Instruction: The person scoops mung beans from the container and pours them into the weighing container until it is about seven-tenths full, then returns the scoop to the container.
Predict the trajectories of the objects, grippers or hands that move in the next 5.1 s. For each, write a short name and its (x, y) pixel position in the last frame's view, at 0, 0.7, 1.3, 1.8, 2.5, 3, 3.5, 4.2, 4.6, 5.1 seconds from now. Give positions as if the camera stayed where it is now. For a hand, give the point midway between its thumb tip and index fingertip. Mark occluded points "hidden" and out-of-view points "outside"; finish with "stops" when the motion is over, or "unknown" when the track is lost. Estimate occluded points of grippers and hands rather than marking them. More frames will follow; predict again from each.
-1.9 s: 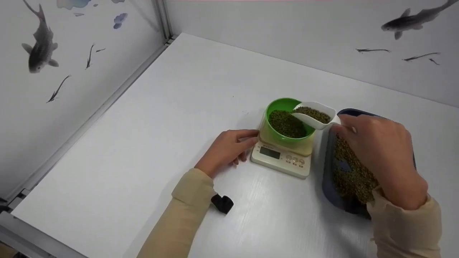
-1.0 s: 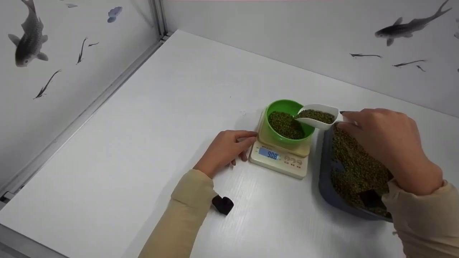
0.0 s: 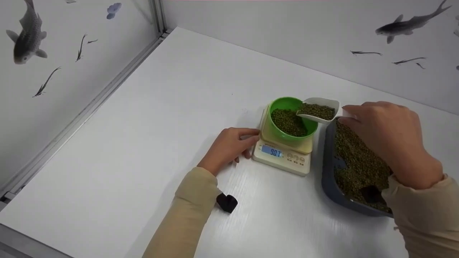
white plastic scoop: (320, 110) (321, 109) (312, 115) (317, 114) (323, 109) (324, 108) (352, 125) (378, 168) (387, 182) (379, 186)
right hand: (345, 118) (346, 117) (338, 122) (344, 118) (359, 112) (354, 114) (373, 145) (401, 189) (410, 202) (403, 201)

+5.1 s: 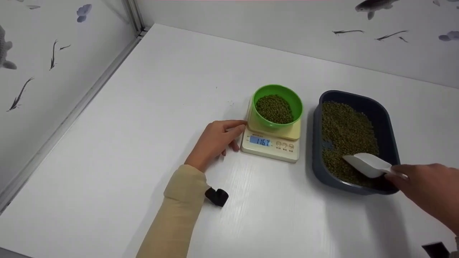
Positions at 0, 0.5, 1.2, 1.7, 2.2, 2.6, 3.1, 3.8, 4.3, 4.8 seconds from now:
white plastic scoop: (369, 165) (354, 150) (336, 137) (337, 138) (338, 137) (339, 135) (349, 130) (345, 125) (347, 125) (349, 123)
right hand: (392, 177) (375, 166) (352, 157) (350, 158) (349, 159) (351, 159) (362, 157) (358, 150) stops

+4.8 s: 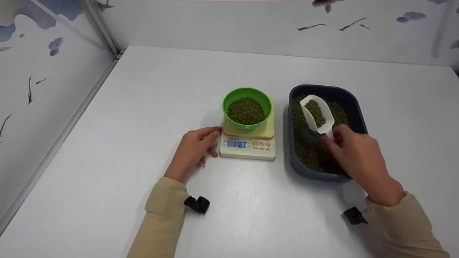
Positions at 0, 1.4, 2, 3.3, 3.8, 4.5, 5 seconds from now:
white plastic scoop: (318, 115) (312, 110) (294, 98) (272, 99) (268, 98) (268, 96) hidden
right hand: (330, 140) (325, 135) (316, 121) (303, 113) (303, 107) (294, 101) unknown

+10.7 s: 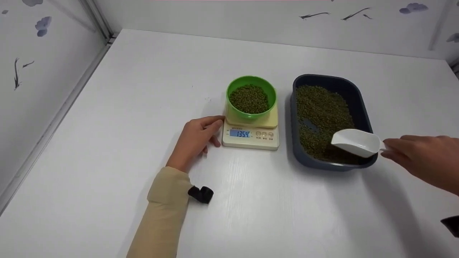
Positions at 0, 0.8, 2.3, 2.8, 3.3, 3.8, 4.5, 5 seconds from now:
white plastic scoop: (357, 143) (352, 147) (327, 140) (317, 136) (317, 135) (317, 135) (320, 131) (321, 131)
right hand: (386, 153) (383, 160) (352, 152) (345, 153) (342, 153) (337, 151) (346, 152) (349, 151)

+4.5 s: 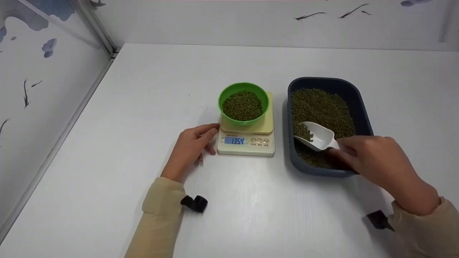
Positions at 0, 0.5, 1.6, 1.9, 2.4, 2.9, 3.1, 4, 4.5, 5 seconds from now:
white plastic scoop: (316, 136) (316, 135) (318, 130) (317, 128) (317, 128) (319, 126) (319, 126) (322, 126) (321, 125) (320, 121)
right hand: (344, 157) (346, 156) (348, 154) (345, 154) (345, 154) (346, 153) (347, 152) (349, 152) stops

